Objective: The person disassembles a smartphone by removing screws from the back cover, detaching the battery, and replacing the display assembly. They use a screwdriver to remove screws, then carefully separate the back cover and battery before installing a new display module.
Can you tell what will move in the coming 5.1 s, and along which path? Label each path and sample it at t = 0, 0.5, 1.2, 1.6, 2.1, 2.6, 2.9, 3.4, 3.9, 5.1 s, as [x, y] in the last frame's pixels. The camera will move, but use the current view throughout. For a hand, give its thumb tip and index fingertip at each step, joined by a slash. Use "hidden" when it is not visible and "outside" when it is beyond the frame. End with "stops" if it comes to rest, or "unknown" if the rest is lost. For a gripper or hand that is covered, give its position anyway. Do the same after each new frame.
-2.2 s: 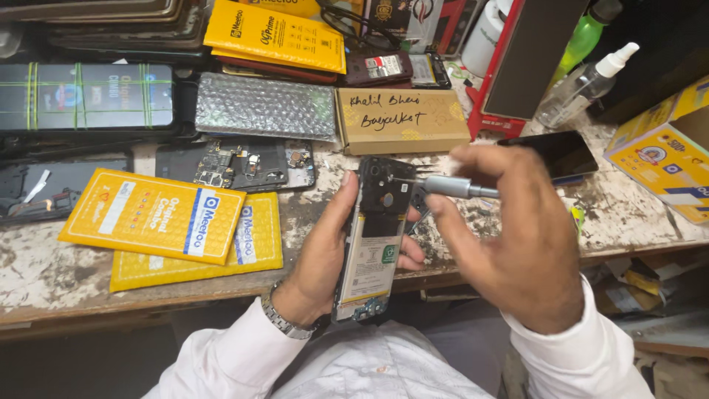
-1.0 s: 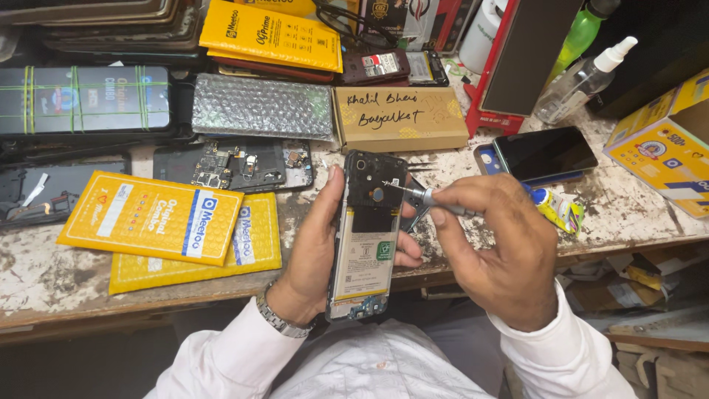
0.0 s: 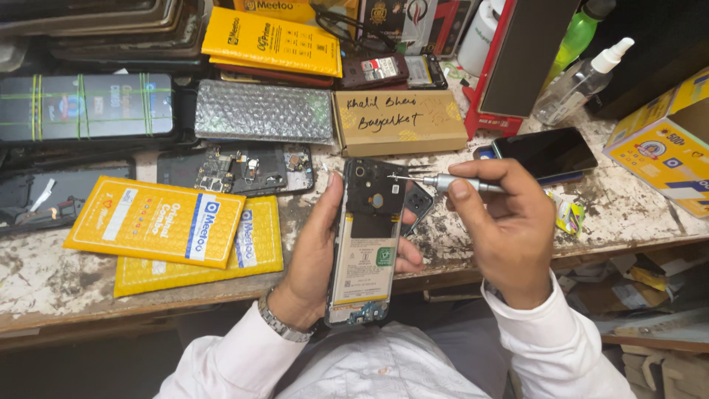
opened smartphone body: [367, 242] [330, 236] [341, 268] [355, 265] [356, 266] [357, 265] [382, 300] [385, 298] [353, 247] [342, 257]
silver precision screwdriver: [446, 183] [446, 202] [430, 220] [418, 201] [412, 201] [393, 252] [402, 356] [440, 311] [463, 283] [379, 192]
black motherboard cover plate: [374, 194] [324, 189] [351, 222] [361, 218] [364, 218] [365, 218] [405, 246] [403, 252] [352, 201] [342, 211]
yellow-edged phone battery: [364, 264] [332, 261] [338, 291] [351, 290] [354, 290] [355, 289] [380, 325] [380, 320] [354, 270] [342, 278]
left hand: [329, 178]/[404, 195] [280, 181]/[351, 181] [309, 204]/[383, 217] [318, 202]/[391, 200] [325, 206]/[385, 193] [329, 208]/[389, 203] [377, 243]/[428, 267] [364, 243]/[433, 291] [307, 205]/[381, 201] [303, 198]/[356, 167]
right hand: [456, 186]/[457, 172] [447, 204]/[452, 193] [434, 227]/[440, 213] [425, 211]/[436, 193] [417, 213]/[420, 196] [409, 222]/[421, 180] [409, 276]/[410, 260] [426, 367]/[425, 361] [479, 294]/[470, 269] [396, 209]/[395, 184]

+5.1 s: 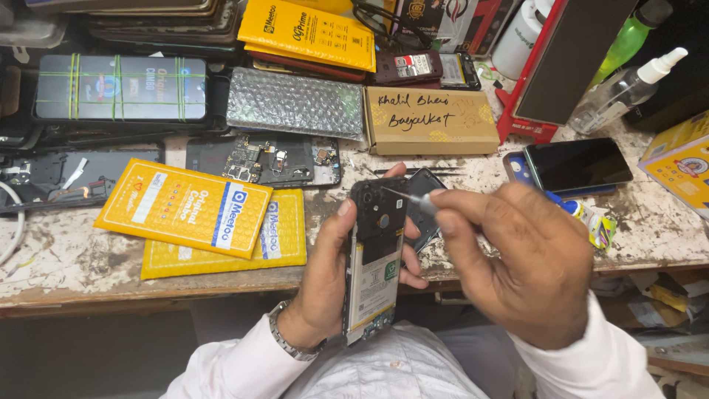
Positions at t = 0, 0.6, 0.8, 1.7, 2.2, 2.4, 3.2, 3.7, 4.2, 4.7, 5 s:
silver precision screwdriver: [428, 203] [442, 202] [426, 200] [443, 214] [449, 210] [449, 208] [453, 201] [452, 197] [461, 197] [452, 209] [456, 209]
left hand: [343, 199]/[397, 171] [343, 202]/[396, 173] [341, 200]/[395, 171] [337, 199]/[409, 195] [337, 201]/[409, 196] [337, 202]/[408, 195] [336, 202]/[404, 200] [334, 201]/[403, 205] [337, 200]/[407, 207] [334, 197]/[407, 191] [333, 196]/[407, 190]
right hand: [444, 222]/[447, 197] [432, 222]/[453, 180] [439, 208]/[441, 188] [453, 222]/[459, 208] [463, 219]/[468, 205] [461, 219]/[467, 204] [450, 212]/[461, 181] [443, 213]/[455, 174] [457, 206]/[466, 171] [453, 220]/[460, 204] [456, 219]/[465, 204]

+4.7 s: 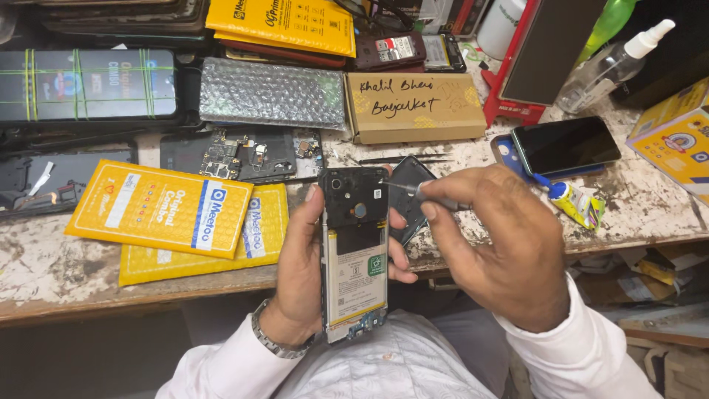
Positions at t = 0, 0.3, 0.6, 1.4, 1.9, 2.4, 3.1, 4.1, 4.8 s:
opened smartphone body: [356, 253] [353, 252] [355, 252] [355, 255] [352, 255] [355, 254] [353, 252] [362, 271] [366, 264]
silver precision screwdriver: [430, 194] [434, 193] [434, 190] [434, 187] [426, 185] [434, 186] [436, 183] [471, 207] [473, 196]
black motherboard cover plate: [356, 204] [353, 204] [355, 204] [354, 205] [352, 206] [356, 206] [353, 204] [367, 221] [369, 213]
yellow-edged phone battery: [356, 277] [355, 277] [356, 276] [355, 278] [353, 278] [356, 278] [354, 276] [360, 293] [364, 286]
left hand: [308, 189]/[385, 177] [307, 188]/[385, 176] [308, 190]/[385, 187] [309, 191]/[386, 177] [308, 193]/[381, 194] [313, 192]/[386, 192] [310, 192]/[383, 194] [325, 204]/[396, 205] [324, 195]/[407, 202]
right hand: [431, 205]/[437, 188] [435, 203]/[442, 188] [436, 197]/[444, 183] [442, 176]/[448, 176] [429, 189]/[435, 166] [437, 194]/[450, 150] [436, 196]/[448, 172] [476, 216]/[481, 205] [447, 201]/[454, 187]

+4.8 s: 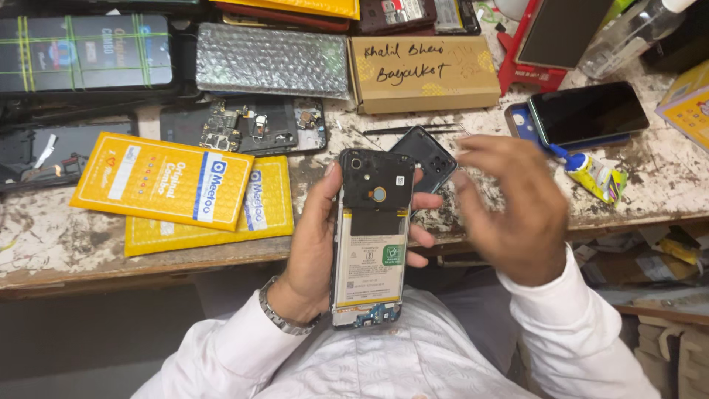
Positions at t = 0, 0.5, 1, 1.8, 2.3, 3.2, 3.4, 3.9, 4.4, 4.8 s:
opened smartphone body: [372, 238] [375, 235] [377, 238] [370, 237] [370, 236] [361, 233] [359, 236] [339, 220] [350, 210] [342, 200]
black motherboard cover plate: [377, 186] [374, 186] [370, 186] [375, 183] [380, 180] [436, 245] [447, 249] [421, 155] [426, 163] [426, 163]
yellow-edged phone battery: [370, 260] [373, 255] [378, 256] [370, 256] [369, 256] [357, 256] [354, 260] [341, 244] [351, 235] [350, 222]
motherboard with copper shield: hidden hidden hidden hidden hidden [369, 173] [369, 176] [336, 156] [343, 152] [326, 142]
left hand: [330, 166]/[417, 176] [337, 164]/[401, 177] [334, 163]/[402, 175] [327, 164]/[402, 175] [332, 165]/[407, 176] [322, 162]/[397, 172] [317, 160]/[401, 174] [269, 149]/[374, 154] [291, 144]/[379, 149] [269, 146]/[368, 138]
right hand: [459, 175]/[467, 159] [407, 212]/[394, 173] [399, 245]/[379, 185] [409, 215]/[395, 178] [407, 206]/[420, 163] [457, 254]/[438, 243] [459, 253]/[457, 242] [434, 151]/[436, 119] [377, 189]/[382, 172] [387, 205]/[403, 186]

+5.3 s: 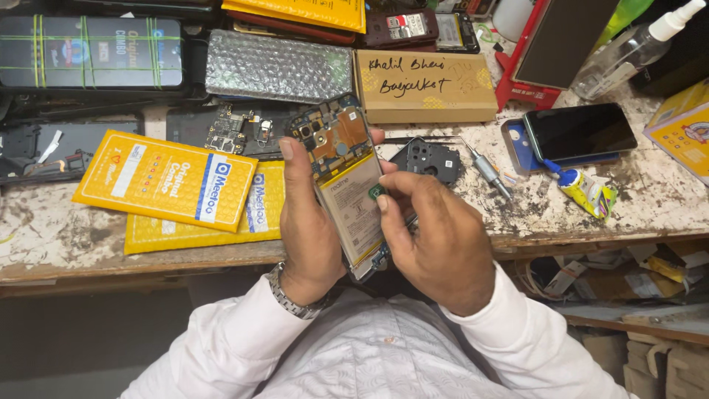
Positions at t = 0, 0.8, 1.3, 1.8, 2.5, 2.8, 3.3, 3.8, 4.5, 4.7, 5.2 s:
opened smartphone body: [348, 188] [346, 185] [353, 186] [372, 195] [314, 165] [308, 181] [328, 196] [322, 202] [369, 221] [371, 219] [368, 211]
yellow-edged phone battery: [356, 211] [360, 211] [365, 213] [379, 225] [312, 246] [289, 251] [277, 259] [269, 260] [306, 259] [308, 255] [321, 256]
motherboard with copper shield: [331, 134] [328, 130] [340, 138] [366, 155] hidden hidden hidden [394, 214] [365, 164] [367, 162] [362, 153]
left hand: [279, 147]/[370, 134] [260, 143]/[380, 130] [264, 162]/[372, 118] [307, 174]/[398, 129] [222, 173]/[306, 82] [201, 164]/[295, 94] [199, 148]/[330, 97] [240, 142]/[352, 121] [306, 154]/[399, 180] [312, 145]/[406, 176] [349, 155]/[395, 152]
right hand: [390, 200]/[395, 181] [427, 182]/[408, 181] [378, 217]/[419, 186] [410, 210]/[428, 220] [318, 318]/[357, 291] [369, 268]/[383, 247] [380, 240]/[391, 164] [412, 222]/[406, 194] [378, 172]/[367, 131] [378, 167]/[367, 131] [386, 187]/[394, 171]

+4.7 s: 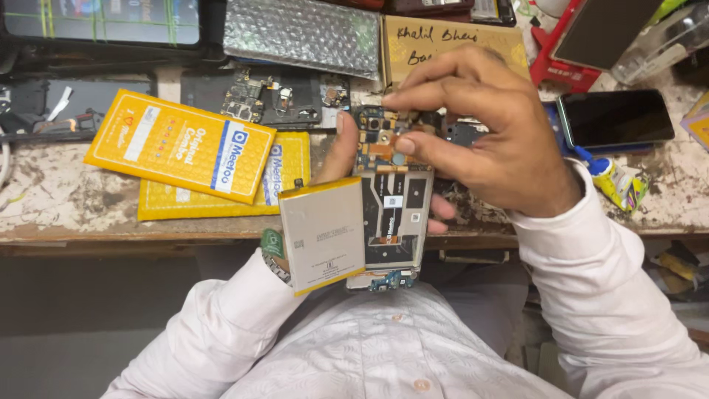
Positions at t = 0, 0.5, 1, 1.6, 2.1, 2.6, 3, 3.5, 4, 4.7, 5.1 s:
opened smartphone body: [391, 201] [388, 192] [395, 196] [397, 195] [396, 191] [387, 171] [384, 169] [388, 167] [371, 151] [378, 137] [379, 144]
yellow-edged phone battery: [323, 234] [337, 235] [350, 240] [362, 242] [356, 232] [347, 211] [339, 208] [344, 207] [325, 195] [320, 178] [327, 187]
motherboard with copper shield: [393, 139] [387, 131] [392, 134] [394, 127] [393, 127] [382, 109] [374, 106] [385, 101] [352, 88] [346, 63] [344, 70]
left hand: [335, 119]/[430, 158] [373, 131]/[421, 131] [372, 138]/[411, 139] [380, 141]/[422, 139] [368, 119]/[414, 121] [352, 104]/[417, 101] [345, 100]/[412, 98] [356, 98]/[417, 99] [320, 76]/[396, 65] [306, 54]/[392, 38] [304, 58]/[406, 64]
right hand: [403, 145]/[395, 105] [411, 167]/[421, 150] [404, 175]/[412, 159] [399, 176]/[402, 161] [392, 172]/[392, 163] [417, 166]/[417, 162] [422, 161]/[418, 157] [421, 158]/[420, 151] [440, 207]/[454, 180] [413, 247]/[398, 206] [404, 230]/[402, 187]

